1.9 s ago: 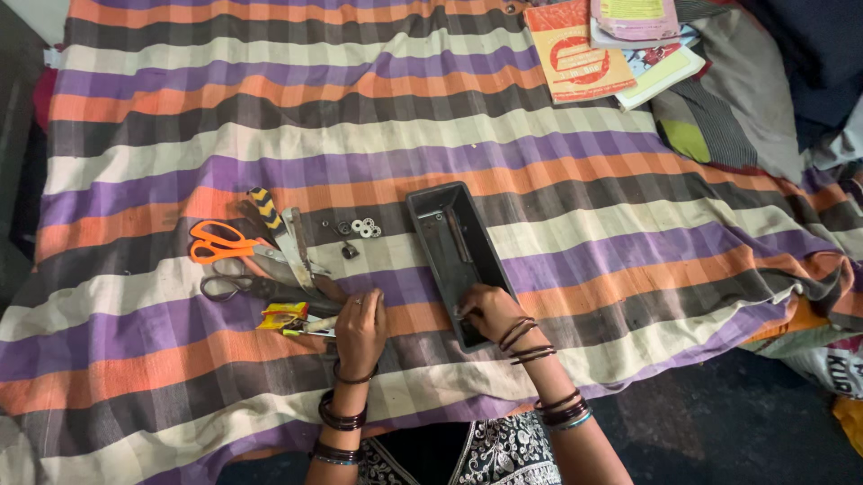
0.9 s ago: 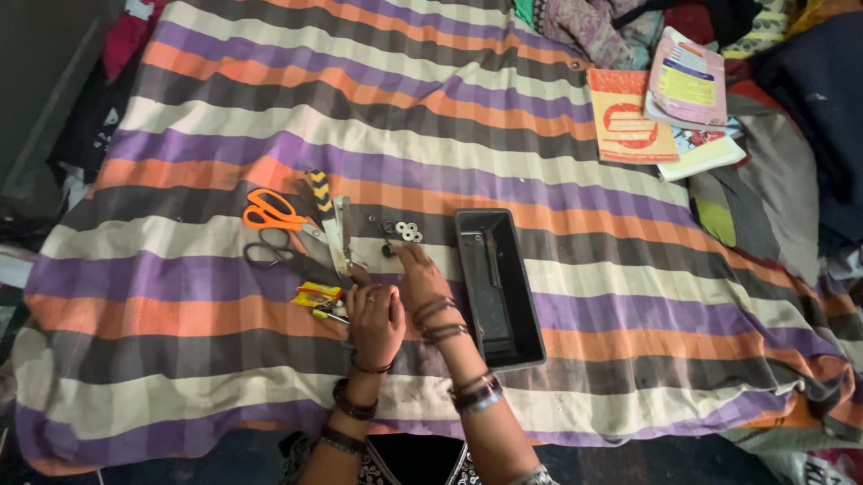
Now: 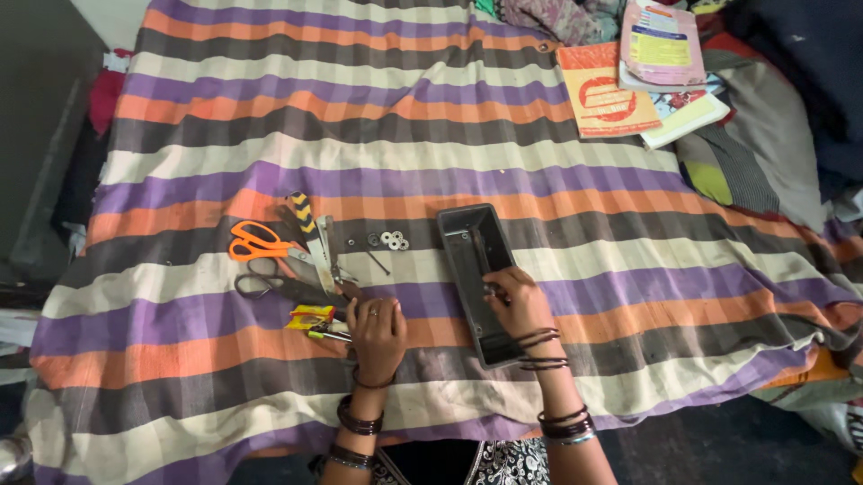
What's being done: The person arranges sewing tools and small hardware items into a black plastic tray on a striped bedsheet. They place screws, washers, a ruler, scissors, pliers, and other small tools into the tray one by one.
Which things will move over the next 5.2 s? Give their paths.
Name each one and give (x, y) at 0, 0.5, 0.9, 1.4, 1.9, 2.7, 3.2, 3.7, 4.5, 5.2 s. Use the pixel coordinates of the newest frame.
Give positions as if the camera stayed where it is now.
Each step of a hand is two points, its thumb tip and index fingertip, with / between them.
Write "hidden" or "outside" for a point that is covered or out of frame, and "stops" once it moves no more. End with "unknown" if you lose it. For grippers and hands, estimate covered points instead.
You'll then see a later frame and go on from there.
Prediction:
dark metal bobbin case: (491, 291) (499, 307) (492, 309) (489, 301) (466, 239) (455, 233) (447, 224) (448, 228) (450, 236) (450, 236)
left hand: (397, 305)/(394, 301) (469, 292)/(475, 282) (468, 277)/(476, 269) (463, 266)/(462, 260) (454, 270)/(455, 246) (458, 274)/(438, 255) (410, 308)/(388, 289) (398, 309)/(384, 290) stops
right hand: (487, 297)/(487, 278) (496, 314)/(495, 297) (491, 316)/(492, 301) (486, 308)/(491, 293) (468, 246)/(465, 238) (456, 243)/(456, 227) (454, 225)/(449, 219) (414, 220)/(412, 216) (458, 240)/(457, 236) (406, 237)/(398, 227)

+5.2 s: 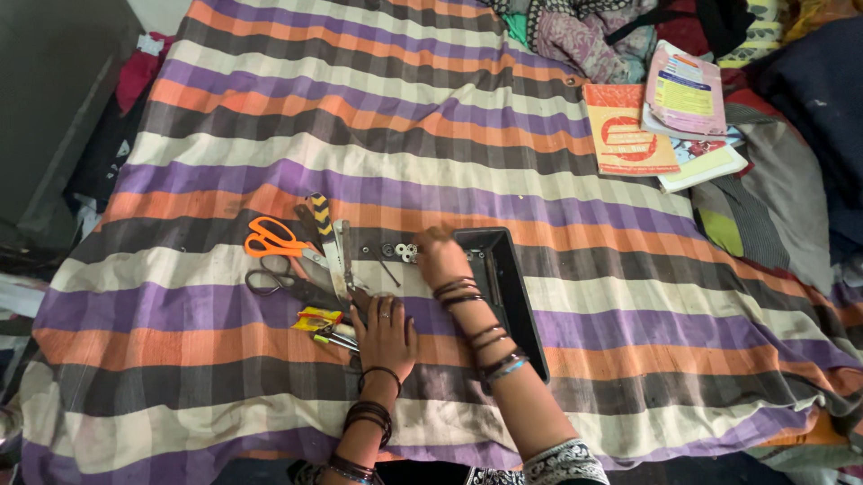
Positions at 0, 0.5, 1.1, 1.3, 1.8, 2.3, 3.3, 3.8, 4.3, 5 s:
dark metal bobbin: (387, 249) (422, 251) (470, 254) (502, 266) (490, 260) (480, 255) stops
silver metal bobbin: (410, 249) (410, 249) (410, 249) (410, 249) (410, 249) (410, 249) (410, 249) hidden hidden (469, 264)
perforated silver bobbin: (417, 257) (417, 257) (417, 257) (417, 257) (417, 257) (417, 257) (417, 257) (421, 266) (424, 273) (419, 310)
right hand: (422, 251)/(416, 240) (391, 266)/(389, 256) (475, 258)/(484, 251) (499, 270)/(505, 254) (477, 265)/(477, 260) (482, 258)/(482, 255) (470, 254)/(467, 248) (409, 258)/(398, 249) (424, 291)/(422, 287) (467, 268)/(473, 259)

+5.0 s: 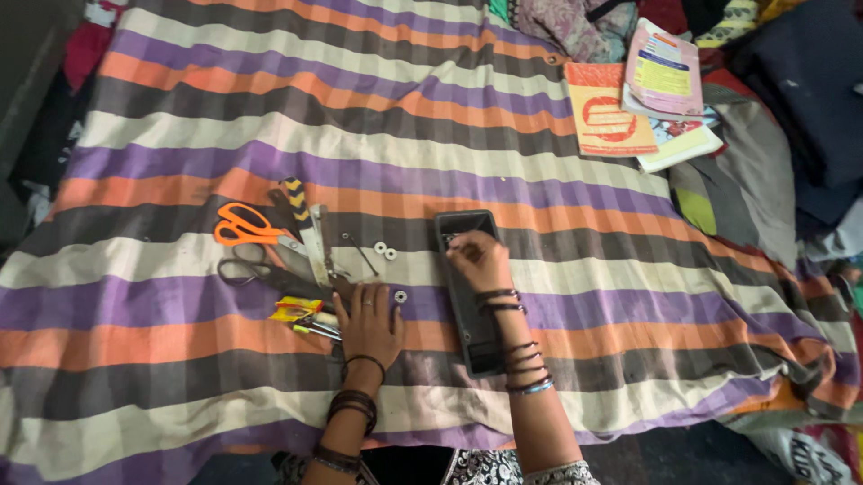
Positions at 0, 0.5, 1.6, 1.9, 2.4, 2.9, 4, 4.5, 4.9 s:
right hand: (450, 255)/(456, 245) (463, 242)/(464, 240) (468, 285)/(461, 267) (470, 292)/(466, 278) (472, 255)/(465, 245) (476, 254)/(466, 247) (431, 286)/(429, 280) (401, 300)/(395, 295) (408, 298)/(401, 289)

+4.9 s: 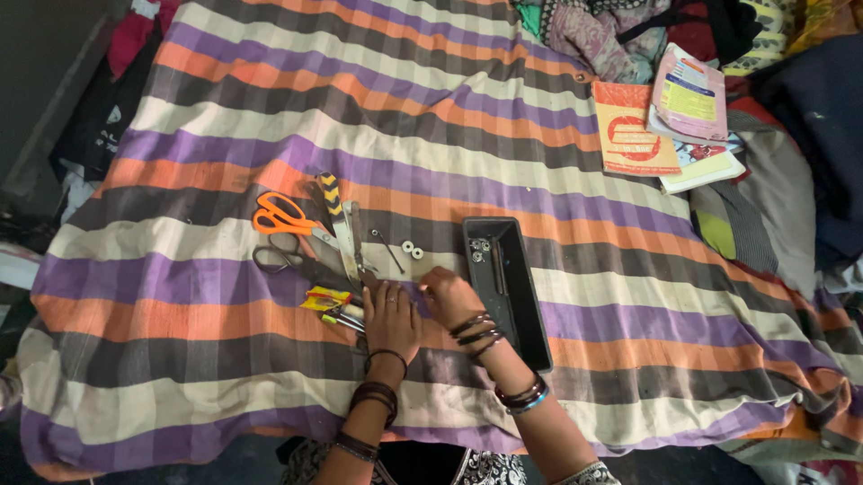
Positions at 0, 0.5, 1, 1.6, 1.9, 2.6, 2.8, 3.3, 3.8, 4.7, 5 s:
perforated silver bobbin: (422, 288) (502, 267) (485, 264) (483, 256) stops
white bobbin: (407, 247) (407, 247) (407, 247) (407, 247) (407, 247) hidden hidden hidden hidden (449, 278) (508, 262)
right hand: (428, 292)/(421, 283) (502, 271)/(505, 258) (483, 269)/(486, 266) (491, 267)/(489, 261) (495, 268)/(489, 261) (405, 261)/(395, 248) (419, 275)/(412, 269) (422, 281)/(416, 274) (422, 281)/(413, 275) (443, 278)/(441, 258) (504, 261)/(509, 253)

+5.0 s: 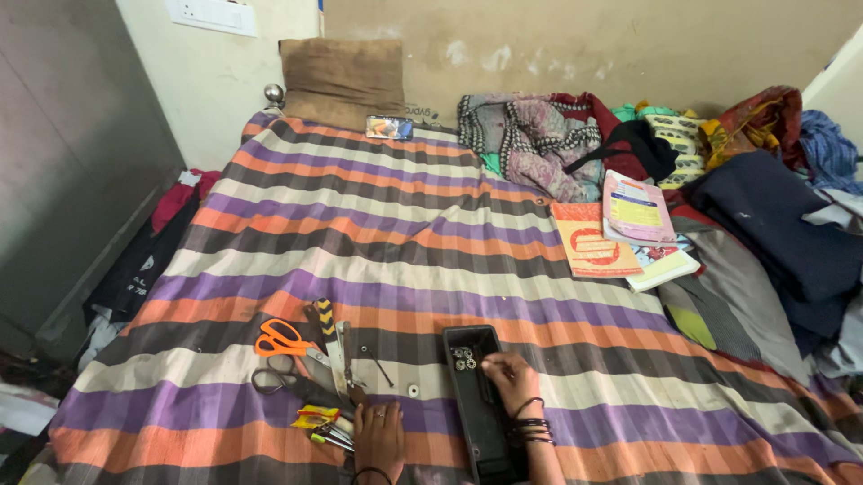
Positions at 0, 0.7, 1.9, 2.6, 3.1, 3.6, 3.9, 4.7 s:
white bobbin: (485, 365) (475, 374) (464, 380) (460, 377) (461, 370) stops
white bobbin: (413, 389) (413, 389) (413, 389) (413, 389) (413, 389) (392, 382) (425, 394) (502, 422)
right hand: (485, 366)/(490, 357) (474, 376)/(477, 364) (467, 383)/(469, 382) (473, 389)/(463, 379) (474, 380)/(467, 364) (416, 399)/(404, 384) (416, 415)/(412, 409) (504, 435)/(509, 424)

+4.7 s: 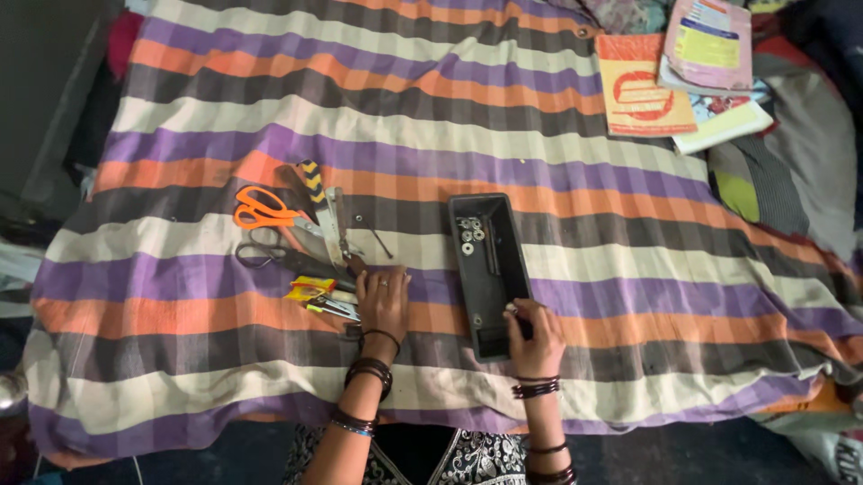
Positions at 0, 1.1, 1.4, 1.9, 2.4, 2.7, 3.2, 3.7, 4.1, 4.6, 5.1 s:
small metal nut: hidden hidden hidden hidden (422, 294) (475, 294) (492, 310) stops
left hand: (406, 278)/(402, 267) (437, 293)/(437, 283) (434, 292)/(431, 280) (423, 303)/(427, 285) (420, 299)/(416, 289) (437, 297)/(425, 283) (431, 290)/(428, 284) stops
right hand: (509, 311)/(517, 302) (502, 315)/(505, 308) (502, 309)/(509, 303) (431, 311)/(430, 299) (427, 296)/(429, 288) (478, 298)/(479, 289) (498, 314)/(492, 304) (511, 309)/(502, 301) (512, 308)/(502, 302) (520, 303)/(514, 297) (514, 307)/(506, 302)

